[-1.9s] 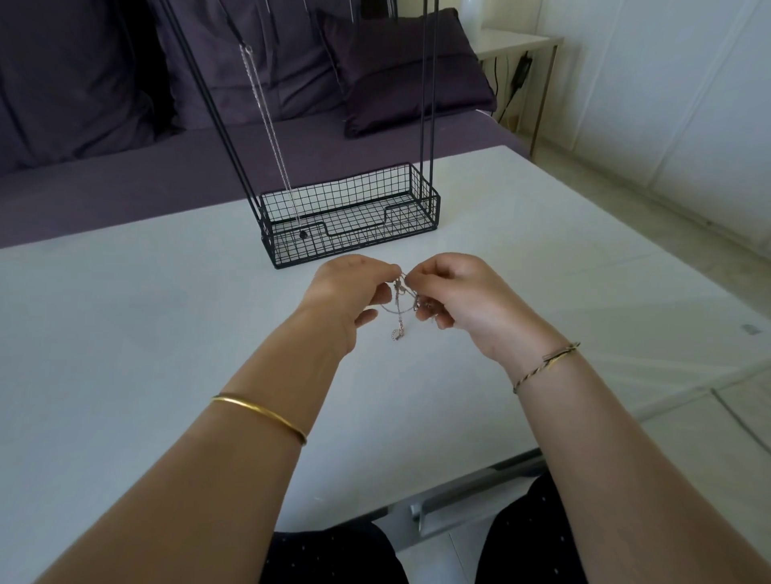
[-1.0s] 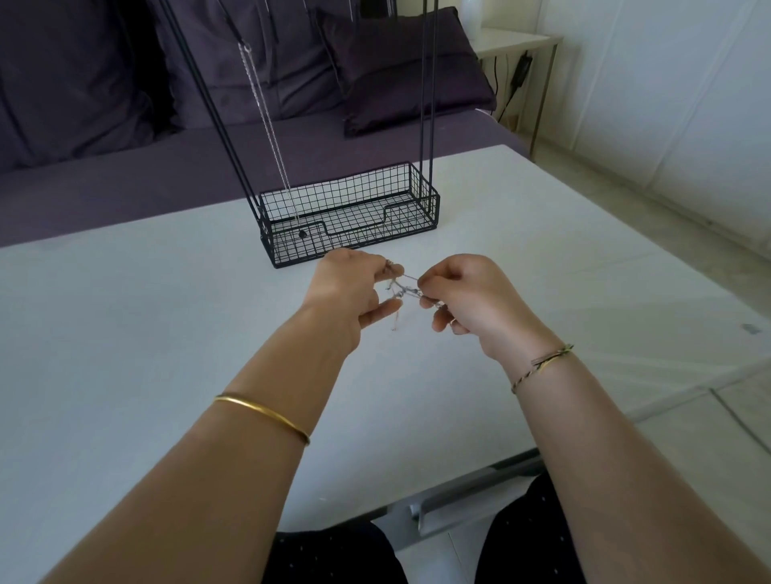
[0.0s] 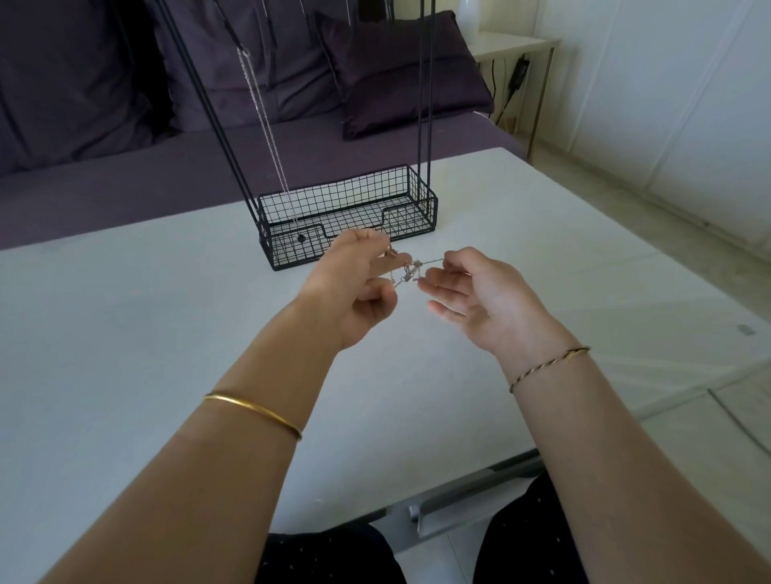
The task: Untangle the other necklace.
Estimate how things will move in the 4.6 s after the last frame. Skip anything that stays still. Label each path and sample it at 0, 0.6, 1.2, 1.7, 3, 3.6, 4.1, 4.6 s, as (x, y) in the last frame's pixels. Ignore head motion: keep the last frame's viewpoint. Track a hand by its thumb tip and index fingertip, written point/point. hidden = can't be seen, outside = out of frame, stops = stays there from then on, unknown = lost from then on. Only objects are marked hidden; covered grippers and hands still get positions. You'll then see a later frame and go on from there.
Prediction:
tangled silver and rose-gold necklaces: (408, 272) (393, 274) (413, 261) (419, 288) (407, 292) stops
left hand: (386, 240)/(382, 245) (392, 236)/(386, 240) (371, 234)/(366, 232) (406, 298)/(414, 277) (406, 268)/(404, 273) (388, 263)/(394, 271) (416, 278)/(417, 278) (400, 266)/(407, 265)
right hand: (440, 256)/(440, 263) (390, 276)/(387, 320) (430, 263)/(433, 268) (434, 277)/(437, 266) (419, 265)/(418, 273) (439, 263)/(436, 270) (433, 262)/(432, 268) (437, 266)/(433, 274)

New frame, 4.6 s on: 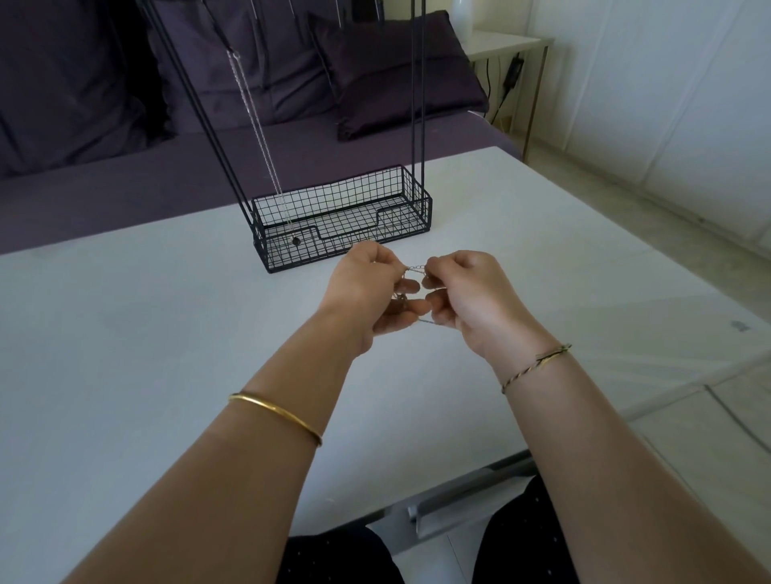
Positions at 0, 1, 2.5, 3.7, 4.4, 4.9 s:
left hand: (394, 267)/(400, 266) (378, 256)/(388, 256) (413, 283)/(407, 284) (399, 282)/(405, 282) (373, 283)/(393, 265) (407, 280)/(415, 272)
right hand: (431, 267)/(427, 274) (413, 287)/(405, 287) (431, 251)/(424, 251) (443, 260)/(442, 254) (416, 288)/(414, 285) (429, 259)/(424, 261)

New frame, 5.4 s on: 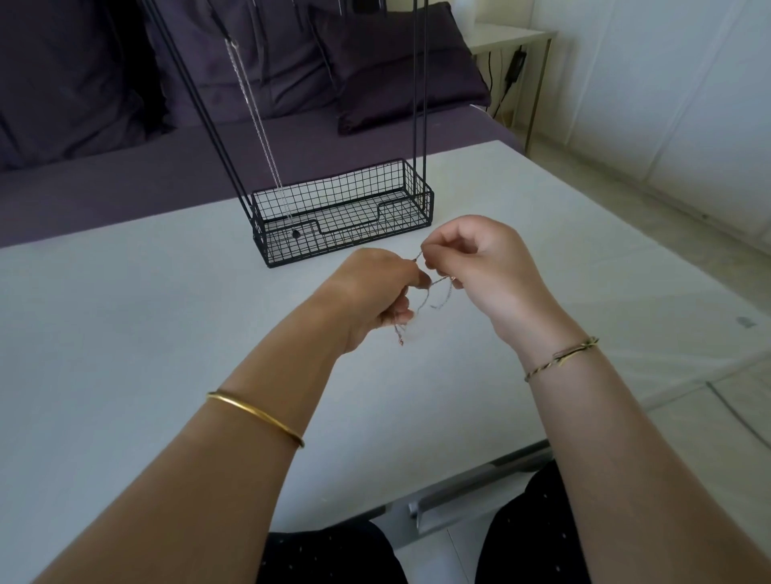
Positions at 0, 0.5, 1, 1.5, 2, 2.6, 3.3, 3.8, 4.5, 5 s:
tangled silver and rose-gold necklaces: (423, 295) (404, 308) (397, 312) (407, 306) (417, 302) (412, 298) (418, 294) (419, 301) (413, 317) (413, 323)
left hand: (416, 283)/(428, 287) (404, 275)/(425, 265) (395, 269)/(410, 255) (377, 262)/(390, 255) (406, 274)/(410, 272) (409, 261)/(411, 262) (396, 255)/(410, 255) (403, 254)/(413, 265) (407, 271)/(413, 273) (407, 270)/(411, 270)
right hand: (427, 251)/(424, 249) (443, 273)/(429, 261) (417, 285)/(402, 272) (413, 278)/(414, 280) (413, 275)/(416, 267) (422, 259)/(418, 256) (425, 264)/(419, 267) (433, 266)/(425, 276) (423, 271)/(422, 271) (428, 272)/(421, 273)

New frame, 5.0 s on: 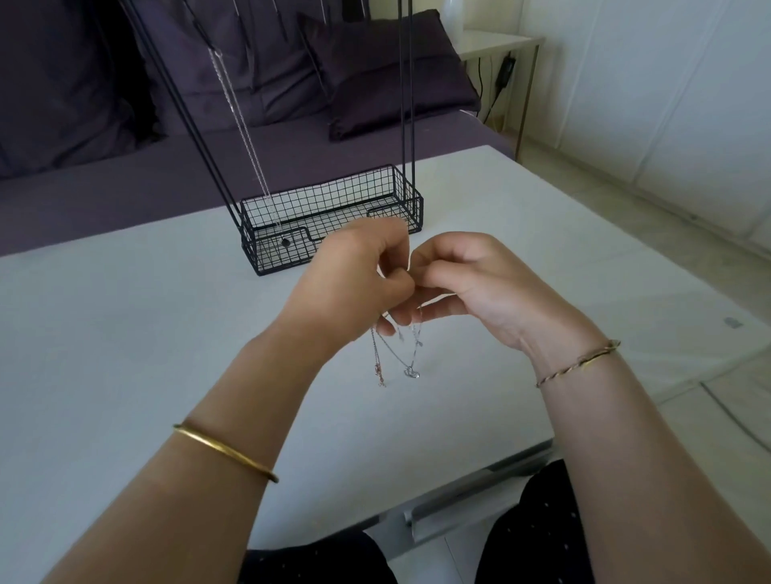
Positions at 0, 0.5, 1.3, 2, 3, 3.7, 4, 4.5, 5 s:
tangled silver and rose-gold necklaces: (401, 330) (410, 317) (409, 310) (413, 306) (396, 304) (385, 302) (379, 304) (382, 309) (390, 315)
left hand: (394, 277)/(398, 277) (393, 282)/(407, 287) (395, 262)/(403, 260) (393, 257)/(397, 253) (397, 255)/(399, 243) (376, 253)/(388, 252) (366, 241)/(388, 239) (401, 260)/(400, 267) (403, 250)/(406, 258)
right hand: (415, 279)/(408, 280) (417, 284)/(412, 286) (410, 264)/(406, 264) (424, 259)/(441, 253) (411, 252)/(409, 255) (430, 250)/(423, 244) (417, 286)/(411, 260) (408, 271)/(409, 253) (409, 269)/(407, 280)

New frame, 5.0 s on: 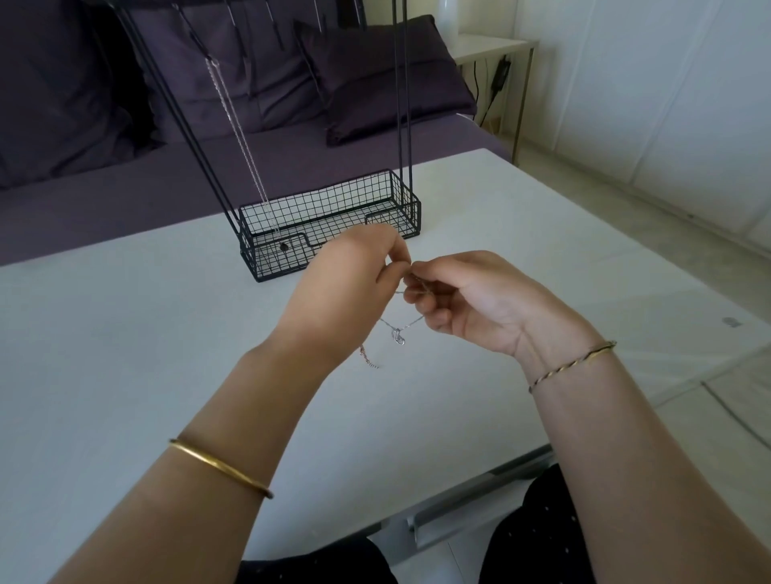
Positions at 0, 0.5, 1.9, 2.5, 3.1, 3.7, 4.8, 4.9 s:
tangled silver and rose-gold necklaces: (389, 320) (393, 317) (389, 305) (369, 296) (397, 298) (374, 318) (378, 309) (378, 308)
left hand: (402, 255)/(405, 263) (403, 256)/(412, 262) (396, 256)/(405, 261) (336, 244)/(350, 248) (391, 275)/(391, 278) (376, 270)/(380, 268) (397, 251)/(401, 253) (398, 249)/(401, 252)
right hand: (408, 274)/(405, 285) (408, 268)/(410, 275) (407, 263)/(399, 274) (423, 264)/(416, 265) (437, 247)/(434, 250) (420, 259)/(420, 265) (408, 251)/(401, 258) (409, 251)/(404, 259)

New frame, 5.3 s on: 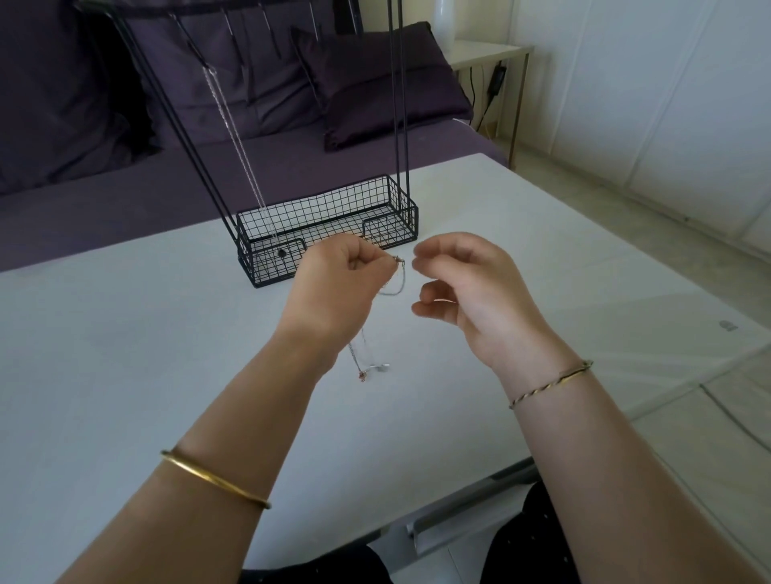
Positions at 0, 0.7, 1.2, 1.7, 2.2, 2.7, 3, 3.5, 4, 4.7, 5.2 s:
tangled silver and rose-gold necklaces: (379, 297) (386, 295) (392, 298) (394, 294) (371, 296) (388, 304) (379, 312) (397, 315) (366, 313) (350, 338) (361, 320)
left hand: (392, 254)/(393, 267) (389, 258)/(395, 261) (388, 263)/(401, 268) (390, 258)/(404, 256) (365, 262)/(378, 250) (379, 277)/(400, 232) (367, 292)/(399, 241) (374, 318)/(386, 303) (349, 310)/(358, 304) (334, 330)/(339, 317) (347, 291)/(345, 307)
right hand: (414, 267)/(412, 250) (399, 266)/(396, 267) (401, 266)/(399, 284) (407, 264)/(403, 272) (438, 244)/(436, 252) (424, 272)/(415, 275) (392, 279)/(386, 281) (432, 259)/(431, 262) (436, 299)/(404, 308) (401, 284)/(397, 295) (402, 283)/(401, 291)

